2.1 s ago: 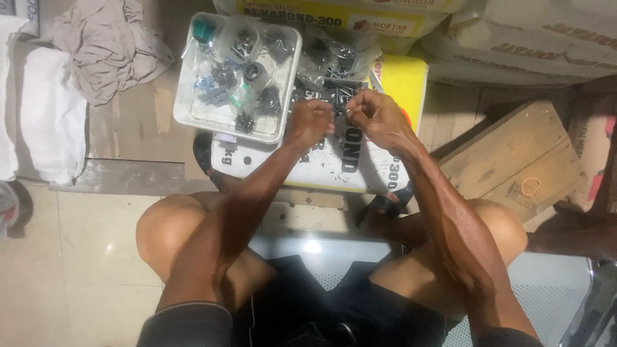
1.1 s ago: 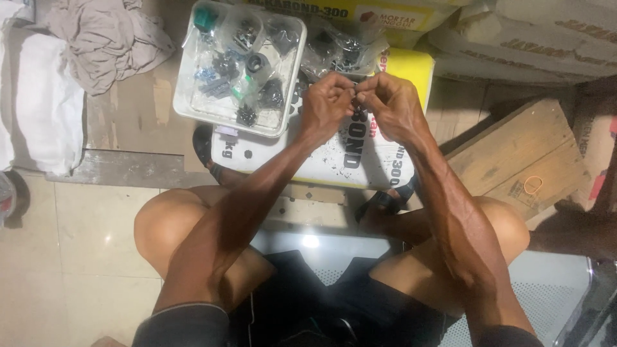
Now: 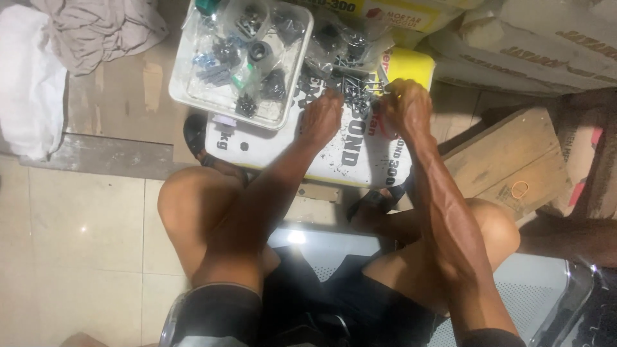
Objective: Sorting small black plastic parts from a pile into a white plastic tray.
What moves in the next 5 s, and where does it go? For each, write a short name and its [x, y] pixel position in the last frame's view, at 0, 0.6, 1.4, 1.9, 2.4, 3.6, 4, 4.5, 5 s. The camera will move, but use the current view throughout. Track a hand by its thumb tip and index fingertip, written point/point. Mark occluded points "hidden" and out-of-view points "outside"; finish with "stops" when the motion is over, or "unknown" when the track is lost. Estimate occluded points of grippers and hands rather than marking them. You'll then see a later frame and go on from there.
small metal pin: hidden hidden hidden hidden hidden hidden hidden [410, 100] [376, 104]
left hand: [335, 111]/[336, 108] [333, 103]/[335, 106] [338, 72]/[337, 66] [344, 75]/[347, 69] [345, 84]/[355, 84] [311, 122]/[313, 108] [315, 111]/[315, 111] [333, 108]/[333, 120] [354, 85]/[353, 76]
right hand: [390, 99]/[385, 94] [371, 124]/[368, 118] [375, 90]/[369, 72] [366, 86]/[359, 77] [358, 76]/[360, 83] [372, 110]/[372, 110] [376, 118]/[374, 114] [418, 98]/[421, 97] [382, 110]/[379, 97]

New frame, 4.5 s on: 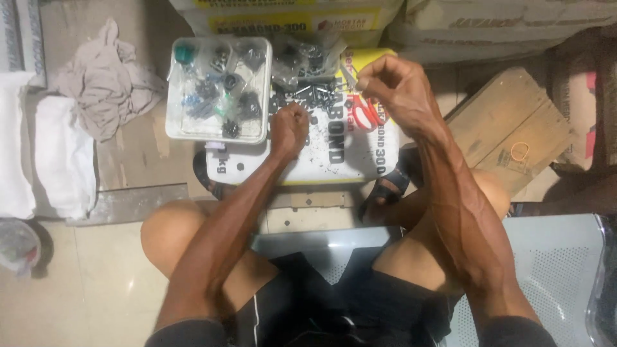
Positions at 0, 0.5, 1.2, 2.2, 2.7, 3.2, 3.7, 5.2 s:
small metal pin: [355, 87] [328, 97] [324, 80] hidden hidden hidden hidden hidden
left hand: [305, 113]/[308, 124] [311, 88]/[311, 81] [320, 85]/[329, 79] [307, 155]/[305, 155] [308, 156]/[309, 158] [305, 137]/[309, 137] [317, 123]/[315, 123] [317, 98]/[321, 99]
right hand: [361, 83]/[364, 81] [334, 102]/[329, 91] [329, 84]/[327, 77] [354, 88]/[350, 90] [355, 95]/[350, 100] [343, 115]/[346, 117] [343, 115]/[344, 115] [328, 95]/[324, 98]

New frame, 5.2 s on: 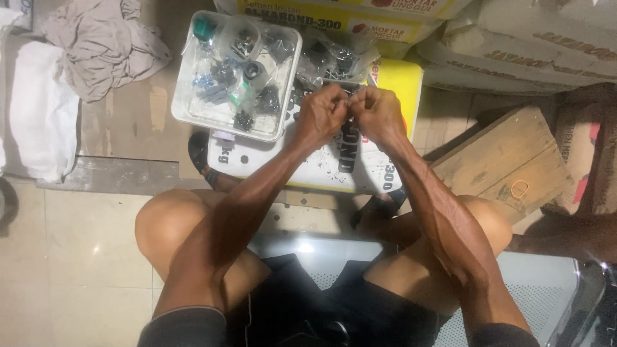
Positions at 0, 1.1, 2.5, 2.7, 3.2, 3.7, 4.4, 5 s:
left hand: [342, 103]/[347, 105] [315, 129]/[316, 127] [332, 91]/[333, 85] [339, 87]/[340, 83] [339, 90]/[340, 84] [341, 94]/[349, 90] [323, 125]/[322, 111] [318, 129]/[319, 114]
right hand: [355, 103]/[350, 106] [358, 100]/[355, 101] [368, 108]/[360, 101] [362, 104]/[355, 100] [362, 102]/[354, 99] [357, 101]/[352, 95] [335, 108]/[334, 107] [360, 127]/[357, 112]

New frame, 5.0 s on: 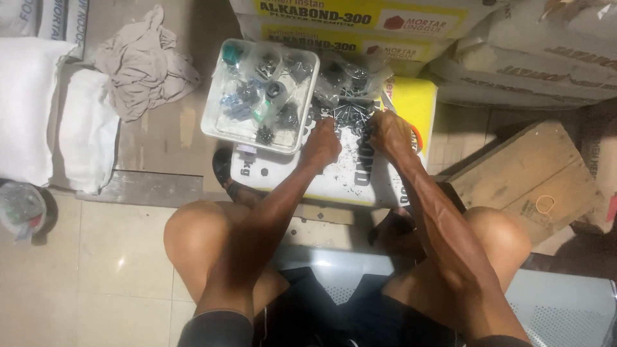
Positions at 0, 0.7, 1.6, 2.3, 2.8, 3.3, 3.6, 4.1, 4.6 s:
small metal pin: hidden hidden hidden [394, 123] [367, 118] [365, 112] [358, 107] hidden hidden
left hand: [332, 141]/[333, 127] [333, 143]/[334, 141] [358, 144]/[357, 148] [354, 121]/[361, 116] [358, 115]/[358, 108] [359, 117]/[367, 115] [350, 110]/[358, 107] [331, 140]/[331, 137] [315, 171]/[315, 170]
right hand: [374, 140]/[370, 126] [377, 135]/[370, 127] [380, 142]/[384, 143] [399, 130]/[394, 131] [379, 123]/[370, 125] [367, 116]/[362, 113] [355, 116]/[353, 102] [352, 124]/[350, 115] [356, 132]/[358, 133]

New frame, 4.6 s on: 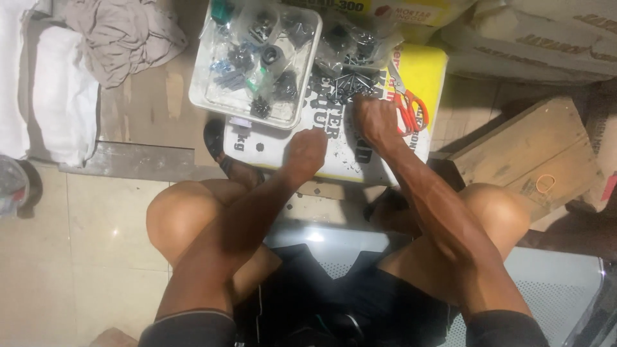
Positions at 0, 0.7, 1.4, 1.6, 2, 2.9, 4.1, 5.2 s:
small metal pin: hidden [386, 95] [374, 86] [372, 80] [366, 81] [369, 75] hidden hidden
left hand: [316, 148]/[316, 147] [326, 146]/[328, 146] [359, 75]/[356, 64] [361, 74]/[356, 67] [358, 75]/[355, 66] [366, 80]/[369, 74] [332, 132]/[332, 128] [344, 132]/[343, 138]
right hand: [362, 107]/[363, 108] [391, 92]/[391, 88] [385, 90]/[379, 85] [382, 88]/[373, 78] [380, 86]/[370, 80] [373, 79]/[370, 73] [362, 119]/[365, 112] [360, 109]/[367, 112]

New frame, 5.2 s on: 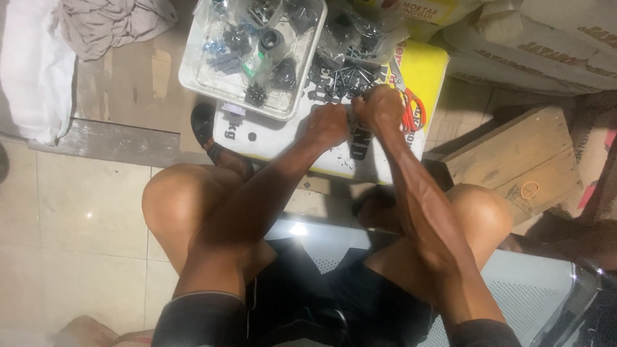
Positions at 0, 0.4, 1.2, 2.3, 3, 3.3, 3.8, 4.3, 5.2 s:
small metal pin: hidden hidden [372, 88] [383, 77] [413, 93] hidden hidden hidden hidden
left hand: [342, 126]/[340, 132] [331, 122]/[332, 127] [366, 82]/[368, 88] [377, 75]/[374, 78] [414, 100]/[403, 101] [395, 111]/[382, 111] [370, 114]/[372, 117] [340, 113]/[335, 115] [361, 99]/[365, 87]
right hand: [359, 104]/[364, 106] [378, 111]/[378, 111] [372, 97]/[368, 86] [393, 85]/[389, 85] [414, 96]/[427, 83] [392, 112]/[398, 111] [383, 129]/[379, 116] [383, 111]/[386, 111] [387, 101]/[384, 96]

